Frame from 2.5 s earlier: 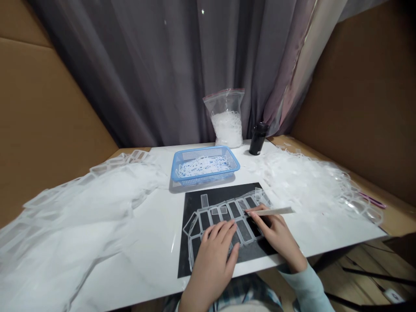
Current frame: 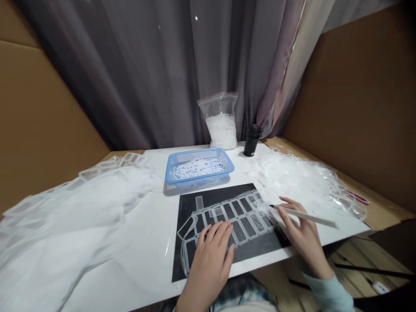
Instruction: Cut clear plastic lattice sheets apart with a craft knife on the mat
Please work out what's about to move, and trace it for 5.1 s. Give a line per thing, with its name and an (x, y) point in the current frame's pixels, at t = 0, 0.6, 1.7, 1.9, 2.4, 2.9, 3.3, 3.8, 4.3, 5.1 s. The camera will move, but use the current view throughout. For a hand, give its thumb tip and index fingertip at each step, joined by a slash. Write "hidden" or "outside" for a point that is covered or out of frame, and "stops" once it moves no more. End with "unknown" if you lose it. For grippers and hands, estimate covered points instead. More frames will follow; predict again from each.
white craft knife: (303, 216) (292, 227) (294, 234) (293, 236) (292, 234) (292, 245) (310, 231) (310, 227) (303, 237) (292, 208)
clear plastic lattice sheet: (223, 224) (223, 224) (223, 224) (223, 224) (223, 224) (224, 229) (226, 229) (232, 227) (231, 226) (235, 225)
left hand: (233, 246)/(237, 227) (245, 257)/(261, 236) (242, 262)/(261, 236) (244, 260)/(261, 236) (244, 260)/(262, 236) (244, 261)/(262, 236) (243, 261)/(261, 236) (259, 257)/(270, 234) (266, 258)/(273, 235) (274, 245)/(262, 221)
right hand: (281, 208)/(278, 209) (272, 229)/(263, 230) (273, 234)/(265, 231) (274, 235)/(265, 231) (273, 234)/(267, 234) (272, 237)/(261, 232) (287, 216)/(278, 211) (287, 224)/(281, 225) (283, 227)/(271, 223) (274, 208)/(266, 207)

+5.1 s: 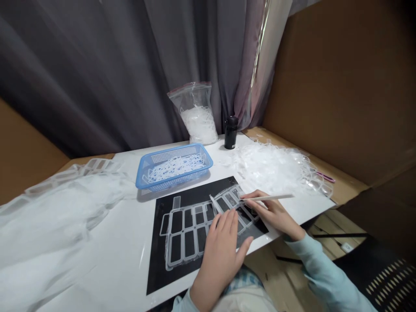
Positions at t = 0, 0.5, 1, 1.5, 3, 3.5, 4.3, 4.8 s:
white craft knife: (266, 198) (257, 202) (256, 206) (273, 188) (256, 204) (275, 192) (272, 219) (282, 199)
left hand: (251, 237)/(240, 214) (245, 232)/(240, 214) (244, 231)/(240, 214) (244, 232)/(240, 215) (239, 233)/(234, 214) (239, 233)/(234, 214) (240, 239)/(243, 227) (238, 238)/(243, 226)
right hand: (250, 201)/(243, 200) (242, 206)/(236, 207) (243, 200)/(239, 201) (256, 190)/(253, 192) (241, 209)/(235, 210) (258, 190)/(253, 187) (255, 220)/(247, 219) (262, 197)/(255, 194)

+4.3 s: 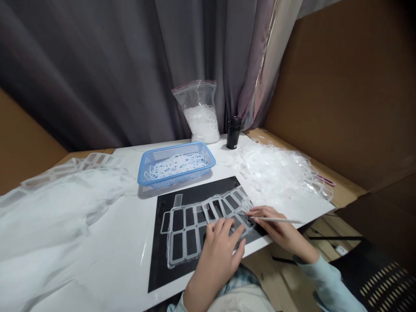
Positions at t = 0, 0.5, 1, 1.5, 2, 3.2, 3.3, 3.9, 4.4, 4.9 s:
white craft knife: (274, 219) (285, 200) (291, 197) (284, 216) (284, 219) (286, 223) (286, 222) (287, 232) (295, 219) (277, 201)
left hand: (242, 239)/(245, 227) (240, 238)/(245, 225) (244, 240)/(244, 230) (257, 261)/(257, 230) (253, 260)/(257, 231) (251, 260)/(258, 233) (252, 260)/(258, 233) (253, 261)/(259, 233) (254, 261)/(258, 233) (258, 255)/(249, 218)
right hand: (258, 220)/(249, 219) (265, 198)/(258, 194) (273, 194)/(268, 192) (265, 222)/(259, 226) (265, 224)/(259, 227) (267, 225)/(259, 227) (267, 226)/(260, 228) (264, 229)/(257, 228) (276, 205)/(268, 199) (259, 201)/(253, 201)

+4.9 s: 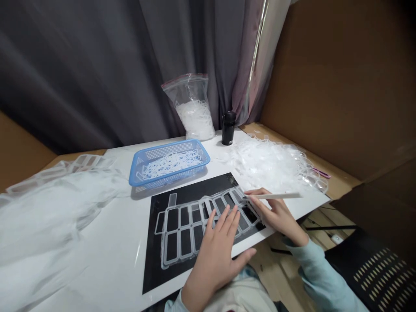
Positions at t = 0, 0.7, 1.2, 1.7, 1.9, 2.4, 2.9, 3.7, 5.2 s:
white craft knife: (272, 197) (263, 200) (264, 199) (279, 192) (270, 192) (267, 197) (264, 206) (265, 198) (261, 209)
left hand: (253, 252)/(244, 215) (259, 241)/(243, 216) (259, 239)/(244, 219) (251, 223)/(244, 207) (251, 218)/(245, 202) (249, 215)/(245, 202) stops
right hand: (253, 197)/(248, 198) (248, 203)/(242, 203) (255, 193)/(248, 193) (260, 190)/(254, 190) (255, 195)/(248, 198) (254, 200)/(247, 202) (251, 201)/(244, 203) (251, 198)/(245, 200) (249, 204)/(242, 207)

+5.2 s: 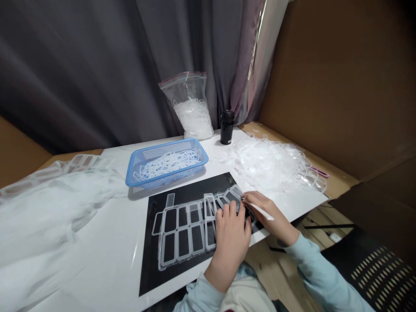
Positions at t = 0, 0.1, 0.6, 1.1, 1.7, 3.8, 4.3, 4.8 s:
white craft knife: (259, 209) (260, 209) (263, 194) (262, 195) (258, 201) (285, 216) (287, 226) (255, 244)
right hand: (247, 204)/(240, 206) (247, 202)/(241, 205) (246, 194)/(245, 203) (246, 196)/(243, 203) (244, 196)/(241, 202) (261, 214)/(257, 218) (266, 222)/(259, 215) (221, 240)/(217, 235)

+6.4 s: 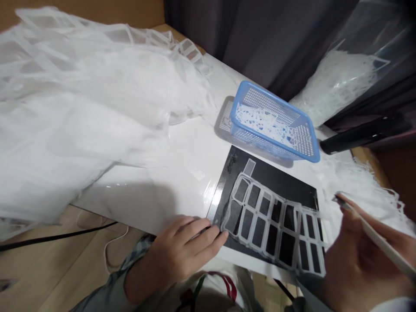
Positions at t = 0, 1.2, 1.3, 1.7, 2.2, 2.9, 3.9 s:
white craft knife: (377, 238) (272, 237) (265, 240) (292, 238) (279, 241) (325, 231) (297, 243)
left hand: (215, 242)/(226, 236) (225, 231)/(233, 216) (226, 232)/(233, 217) (226, 235)/(232, 222) (226, 236)/(233, 223) (226, 233)/(231, 223) (236, 238)/(242, 225)
right hand: (337, 213)/(343, 203) (244, 214)/(234, 205) (242, 215)/(233, 204) (253, 214)/(246, 205) (244, 218)/(235, 208) (286, 203)/(284, 194) (256, 221)/(247, 213)

